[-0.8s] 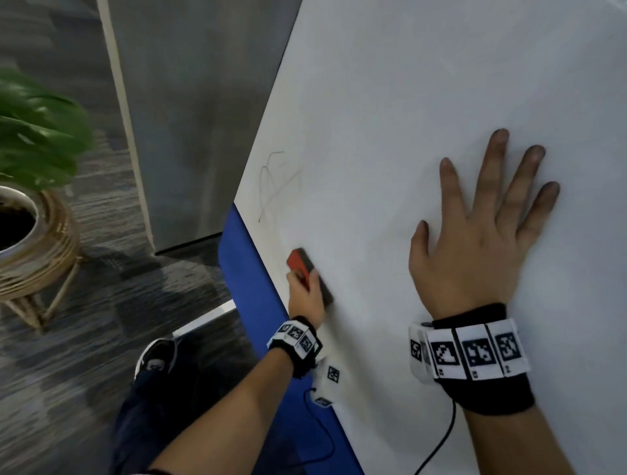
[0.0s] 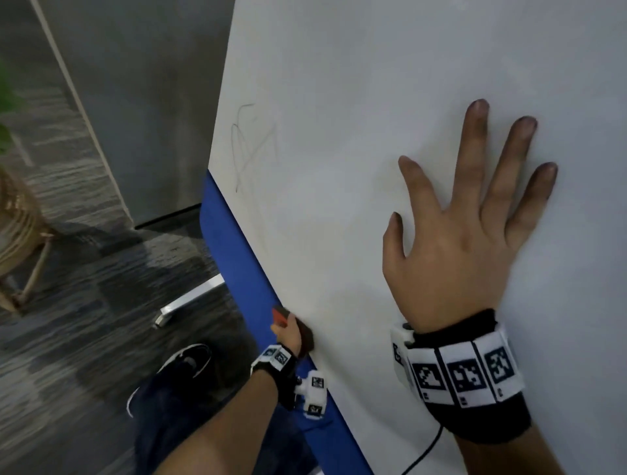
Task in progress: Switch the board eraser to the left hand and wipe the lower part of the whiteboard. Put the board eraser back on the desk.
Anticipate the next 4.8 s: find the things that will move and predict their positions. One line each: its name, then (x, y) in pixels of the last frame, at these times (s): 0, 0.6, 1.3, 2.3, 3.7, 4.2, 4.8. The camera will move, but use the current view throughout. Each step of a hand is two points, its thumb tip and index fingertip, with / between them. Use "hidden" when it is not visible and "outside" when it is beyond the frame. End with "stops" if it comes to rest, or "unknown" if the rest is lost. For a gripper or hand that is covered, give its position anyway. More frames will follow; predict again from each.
red board eraser: (292, 329) (257, 202) (238, 146) (258, 209) (276, 295) (288, 214) outside
left hand: (292, 316)/(279, 325) (254, 194)/(253, 206) (238, 143)/(232, 152) (259, 197)/(248, 204) (278, 282)/(282, 297) (332, 195)/(303, 159) outside
right hand: (420, 210)/(419, 159) (354, 192)/(349, 145) (347, 182)/(345, 138) (350, 195)/(344, 134) (371, 252)/(356, 248) (380, 299)/(406, 227) outside

